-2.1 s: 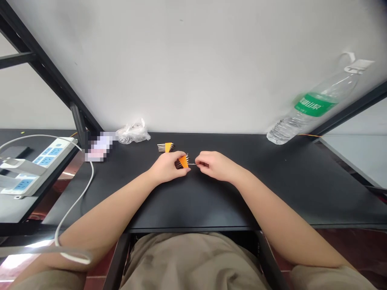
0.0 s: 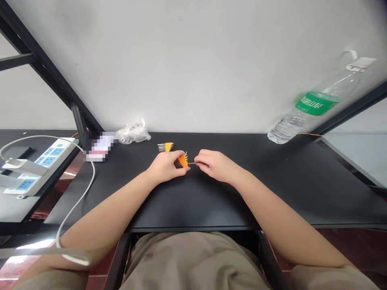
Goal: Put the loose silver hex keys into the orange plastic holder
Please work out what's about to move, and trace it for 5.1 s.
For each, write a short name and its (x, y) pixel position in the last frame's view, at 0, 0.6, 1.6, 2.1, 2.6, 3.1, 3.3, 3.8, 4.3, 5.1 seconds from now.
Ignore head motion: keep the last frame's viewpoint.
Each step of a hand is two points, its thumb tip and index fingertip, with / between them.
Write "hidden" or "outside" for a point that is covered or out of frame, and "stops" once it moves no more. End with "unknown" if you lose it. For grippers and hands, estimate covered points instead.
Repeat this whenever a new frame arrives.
orange hex key holder: (183, 161) (186, 163) (184, 161) (184, 160) (184, 161) (186, 163) (185, 162) (190, 167) (208, 152) (210, 148)
orange hex key holder: (169, 147) (169, 147) (169, 147) (169, 147) (169, 147) (169, 147) (169, 147) (169, 147) (169, 148) (186, 158)
left hand: (188, 169)/(186, 158) (189, 171)/(187, 164) (189, 169)/(187, 159) (189, 169)/(187, 157) (189, 169)/(187, 157) (189, 171)/(188, 160) (190, 170)/(187, 161) (190, 174)/(193, 166) (169, 155)/(171, 140) (191, 167)/(190, 155)
right hand: (201, 164)/(199, 170) (196, 166)/(191, 171) (195, 165)/(194, 169) (208, 170)/(209, 171) (204, 170)/(204, 172) (198, 166)/(197, 167) (191, 167)/(196, 165) (189, 166)/(190, 156) (209, 151)/(210, 143) (189, 163)/(185, 153)

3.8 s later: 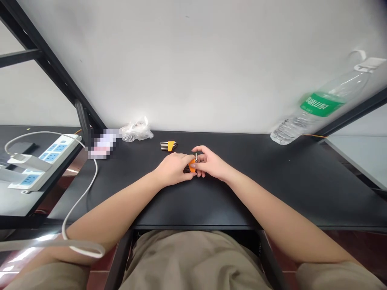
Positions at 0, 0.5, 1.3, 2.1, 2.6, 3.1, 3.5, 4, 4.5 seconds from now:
orange hex key holder: (192, 165) (210, 152) (212, 147) stops
orange hex key holder: (171, 146) (171, 146) (188, 156) (194, 161) (191, 160) (186, 162) (178, 154) stops
left hand: (193, 173)/(195, 165) (171, 154)/(173, 138) (194, 166)/(192, 153) (199, 169)/(190, 163) (197, 168)/(190, 160) (193, 170)/(187, 163) (186, 159)/(178, 155) stops
right hand: (191, 165)/(192, 155) (212, 150)/(213, 142) (192, 162)/(188, 151) (194, 150)/(193, 153) (196, 148)/(193, 154) (202, 142)/(199, 149) (194, 155)/(195, 161) (195, 160)/(196, 161) (213, 165)/(209, 164)

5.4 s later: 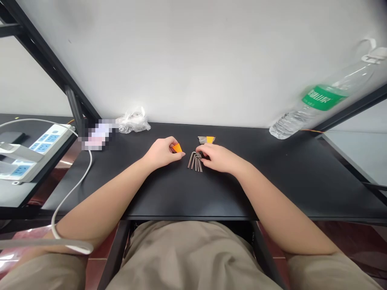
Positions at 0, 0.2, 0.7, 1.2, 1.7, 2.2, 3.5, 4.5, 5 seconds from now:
largest silver hex key: (190, 160) (190, 159) (191, 157) (201, 152) (192, 144) (192, 145) hidden hidden hidden
large silver hex key: (193, 161) (192, 161) (192, 160) (193, 159) (193, 159) (193, 159) (199, 149) (194, 146) (191, 148)
left hand: (184, 155)/(178, 149) (184, 156)/(178, 149) (185, 157)/(179, 149) (184, 157)/(179, 148) (186, 158)/(183, 150) (187, 160)/(185, 151) (186, 158)/(185, 147) (187, 161)/(187, 151) (189, 162)/(188, 152)
right hand: (203, 160)/(197, 155) (201, 159)/(193, 154) (202, 152)/(199, 151) (211, 155)/(211, 153) (203, 146)/(200, 146) (205, 145)/(197, 147) (208, 151)/(206, 151) (203, 144)/(203, 145) (197, 150)/(192, 150)

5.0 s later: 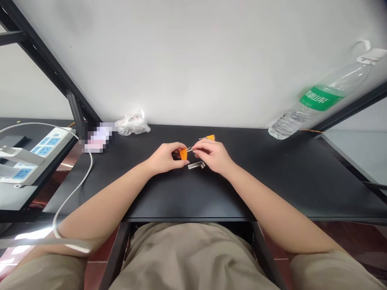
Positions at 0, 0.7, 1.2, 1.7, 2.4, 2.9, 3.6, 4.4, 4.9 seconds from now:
medium silver hex key: (195, 164) (195, 164) (195, 164) (198, 158) (192, 151) (193, 151) (191, 153) hidden hidden
right hand: (196, 151)/(192, 152) (194, 155)/(190, 157) (206, 162)/(204, 165) (205, 164)/(205, 163) (201, 153)/(197, 157) (202, 150)/(199, 153) (194, 157)/(189, 155) (200, 168)/(198, 171) (206, 167)/(207, 167)

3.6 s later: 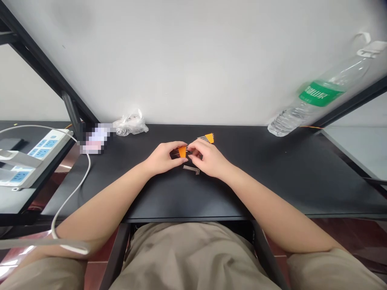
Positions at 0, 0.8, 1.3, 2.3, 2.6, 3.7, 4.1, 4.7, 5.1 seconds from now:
small silver hex key: hidden hidden (190, 168) (190, 168) (190, 168) (192, 155) stops
right hand: (192, 156)/(187, 154) (198, 168)/(197, 170) (205, 166)/(205, 166) (193, 158)/(189, 160) (194, 157)/(196, 158) (200, 160)/(200, 160) (200, 159)/(200, 161) stops

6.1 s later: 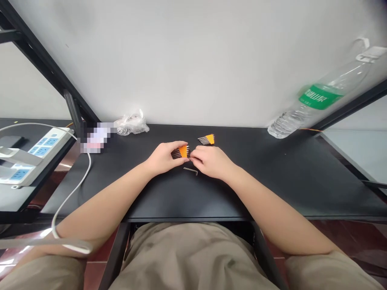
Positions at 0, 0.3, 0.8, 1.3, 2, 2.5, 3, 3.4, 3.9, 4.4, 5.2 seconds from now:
orange hex key holder: (183, 151) (182, 150) (183, 151) (183, 151) (183, 151) (183, 152) (184, 153) (182, 147) (181, 143) (177, 143) (182, 150)
thin silver hex key: (190, 169) (189, 168) (190, 170) (193, 166) (191, 157) (192, 157) hidden hidden hidden hidden hidden
tiny silver hex key: hidden hidden hidden (189, 170) (189, 170) (189, 170) (189, 170) (189, 170) (188, 170) (187, 170) (190, 155)
left hand: (189, 160)/(189, 145) (188, 159)/(188, 144) (188, 160)/(188, 144) (188, 160)/(188, 144) (188, 161)/(188, 144) (188, 161)/(188, 145) (189, 162)/(189, 146) (188, 155)/(185, 139) (186, 151)/(182, 135) (182, 150)/(181, 138) (185, 157)/(188, 147)
right hand: (194, 159)/(195, 164) (199, 171)/(201, 174) (199, 170)/(200, 174) (202, 169)/(203, 171) (202, 161)/(201, 163) (201, 162)/(201, 164) (193, 158)/(188, 160) (189, 161)/(184, 137) (185, 165)/(187, 133) (194, 172)/(194, 170) (199, 161)/(194, 161)

